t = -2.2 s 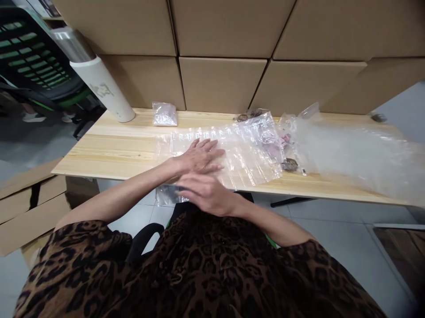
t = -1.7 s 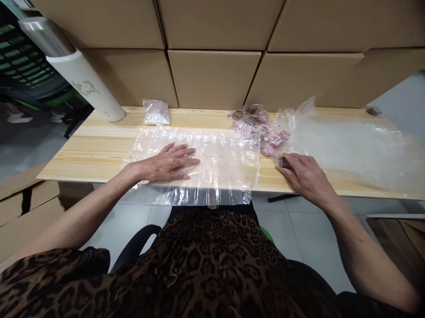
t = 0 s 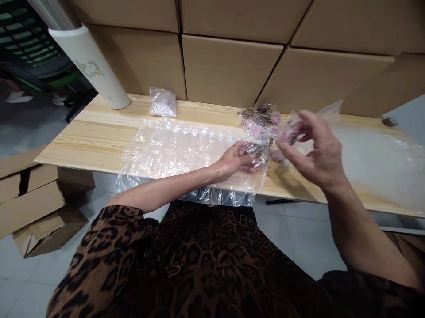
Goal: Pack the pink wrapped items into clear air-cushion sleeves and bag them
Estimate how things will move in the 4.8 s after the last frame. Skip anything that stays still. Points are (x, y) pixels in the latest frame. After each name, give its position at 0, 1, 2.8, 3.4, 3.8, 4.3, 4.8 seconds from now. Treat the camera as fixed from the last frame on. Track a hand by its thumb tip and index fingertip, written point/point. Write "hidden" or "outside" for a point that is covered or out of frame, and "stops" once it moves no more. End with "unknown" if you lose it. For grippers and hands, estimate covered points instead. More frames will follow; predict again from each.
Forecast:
long clear air-cushion sleeve: (193, 157) (193, 157) (231, 172) (227, 194) stops
clear air-cushion sleeve: (193, 157) (193, 157) (229, 172) (214, 194) stops
brown item in clear packet: (254, 152) (258, 156) (281, 150) (230, 154) (221, 158) (213, 156) (209, 161)
pink item in clear packet: (290, 134) (262, 153) (285, 150) (237, 154) (227, 157) (221, 156) (217, 162)
left hand: (259, 152)/(255, 146) (265, 159)/(263, 143) (237, 194)/(226, 173) (221, 163)/(224, 146) (222, 166)/(223, 153) (217, 165)/(213, 156) (214, 169)/(214, 159)
right hand: (278, 145)/(292, 110) (265, 160)/(256, 148) (270, 153)/(272, 146) (229, 160)/(234, 156) (222, 165)/(225, 159) (220, 167)/(229, 160) (215, 168)/(215, 164)

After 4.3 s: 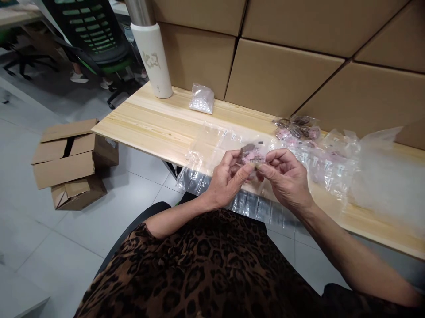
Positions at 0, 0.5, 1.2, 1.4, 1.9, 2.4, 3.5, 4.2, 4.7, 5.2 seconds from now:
long clear air-cushion sleeve: (264, 193) (264, 193) (260, 182) (262, 184) (280, 185) (279, 183) (303, 182) (308, 185) (309, 171) (318, 155)
clear air-cushion sleeve: (249, 190) (249, 190) (237, 175) (239, 176) (246, 179) (245, 174) (288, 185) (293, 184) (279, 174) (278, 157)
brown item in clear packet: (252, 154) (249, 157) (238, 145) (236, 145) (249, 151) hidden hidden hidden hidden hidden
pink item in clear packet: (255, 157) (250, 162) (239, 146) (237, 146) (250, 153) hidden hidden hidden hidden hidden
left hand: (256, 163)/(248, 155) (252, 166)/(248, 158) (203, 140)/(197, 143) (213, 127)/(207, 132) (237, 141)/(235, 133) (244, 145)/(238, 141) (275, 145)/(279, 144) (289, 144)/(290, 146) (279, 143)/(280, 142) (282, 124)/(282, 133)
right hand: (256, 166)/(264, 162) (253, 166)/(250, 163) (233, 139)/(240, 142) (232, 139)/(244, 143) (232, 136)/(238, 139) (255, 136)/(260, 138) (279, 160)/(276, 145) (284, 158)/(288, 146) (324, 149)/(325, 148) (253, 172)/(263, 142)

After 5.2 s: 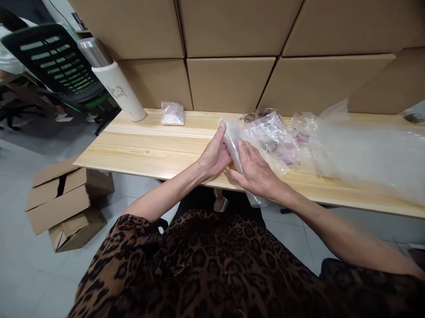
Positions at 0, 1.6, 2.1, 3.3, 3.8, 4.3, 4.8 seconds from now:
long clear air-cushion sleeve: (262, 143) (253, 123) (264, 116) hidden (365, 153) hidden hidden
clear air-cushion sleeve: (236, 152) (231, 150) (238, 152) (208, 148) (208, 150) (207, 151) (193, 152)
left hand: (234, 123)/(239, 130) (215, 128)/(218, 119) (212, 127)/(226, 128) (181, 125)/(178, 112) (233, 192)/(229, 169) (235, 167)/(230, 167) (167, 148)/(175, 157)
right hand: (225, 170)/(229, 141) (270, 128)/(273, 134) (290, 101)/(293, 113) unknown

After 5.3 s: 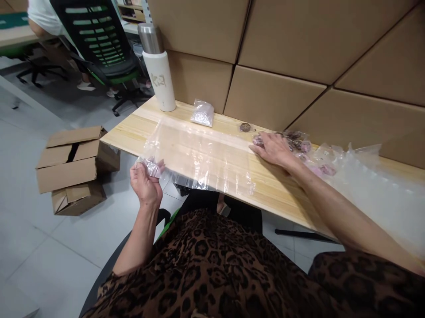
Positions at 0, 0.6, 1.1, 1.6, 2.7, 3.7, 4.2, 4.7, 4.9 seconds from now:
clear air-cushion sleeve: (199, 159) (201, 158) (207, 160) (198, 150) (198, 150) (232, 166) (225, 170) (263, 159) (268, 167)
brown item in clear packet: (245, 127) (245, 127) (242, 128) (239, 152) (240, 181) (309, 177) (304, 173) (404, 217) (389, 213)
pink item in clear packet: (258, 140) (258, 117) (245, 126) (243, 153) (247, 183) (309, 183) (304, 178) (416, 226) (397, 221)
left hand: (138, 158)/(142, 164) (147, 161)/(148, 166) (158, 162)/(159, 168) (202, 169)/(198, 150) (253, 189)/(248, 175) (279, 227)/(279, 201) (263, 228)/(267, 205) (282, 189)/(294, 187) (312, 217)/(318, 197)
right hand: (254, 145)/(257, 138) (260, 133)/(257, 118) (248, 134)/(243, 126) (244, 159)/(229, 135) (254, 190)/(255, 187) (308, 181)/(307, 181) (304, 176)/(304, 175) (417, 224)/(416, 218) (397, 221)/(397, 218)

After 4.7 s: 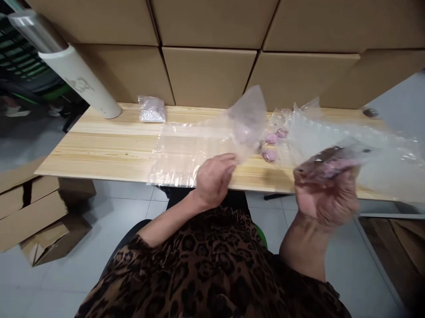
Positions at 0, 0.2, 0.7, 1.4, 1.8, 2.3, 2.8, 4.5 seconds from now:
clear air-cushion sleeve: (209, 146) (221, 151) (214, 148) (214, 148) (214, 148) (214, 148) (214, 148) (203, 155)
brown item in clear packet: (327, 163) (315, 163) (233, 162) (225, 160) (225, 162) (215, 161) (210, 160) (216, 131)
pink item in clear packet: (333, 168) (319, 169) (235, 166) (227, 162) (226, 165) (215, 164) (211, 164) (216, 132)
left hand: (232, 170)/(241, 165) (265, 186)/(267, 166) (227, 164)/(230, 155) (223, 168)/(219, 155) (218, 166)/(223, 157) (206, 165)/(222, 155) (198, 161)/(215, 157) (169, 142)/(161, 141)
right hand: (336, 166)/(335, 160) (322, 168)/(322, 165) (232, 167)/(233, 158) (229, 163)/(223, 162) (225, 167)/(227, 162) (214, 165)/(218, 156) (220, 163)/(216, 155) (212, 129)/(225, 133)

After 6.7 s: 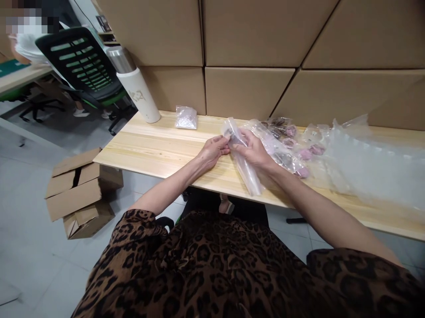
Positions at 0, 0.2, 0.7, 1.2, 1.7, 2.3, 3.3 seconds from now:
clear air-cushion sleeve: (247, 159) (246, 165) (249, 152) (239, 162) (222, 143) (232, 124) (261, 194)
brown item in clear packet: hidden hidden hidden hidden (208, 119) (229, 106) hidden
left hand: (232, 134)/(231, 139) (239, 132)/(239, 135) (239, 130)/(238, 126) (230, 127)/(231, 134) (219, 120)/(218, 122) (225, 104)/(226, 96) (256, 199)/(259, 184)
right hand: (229, 146)/(231, 132) (233, 143)/(232, 136) (261, 134)/(270, 125) (233, 158)/(227, 150) (237, 181)/(229, 168) (250, 161)/(256, 151) (245, 157)/(235, 160)

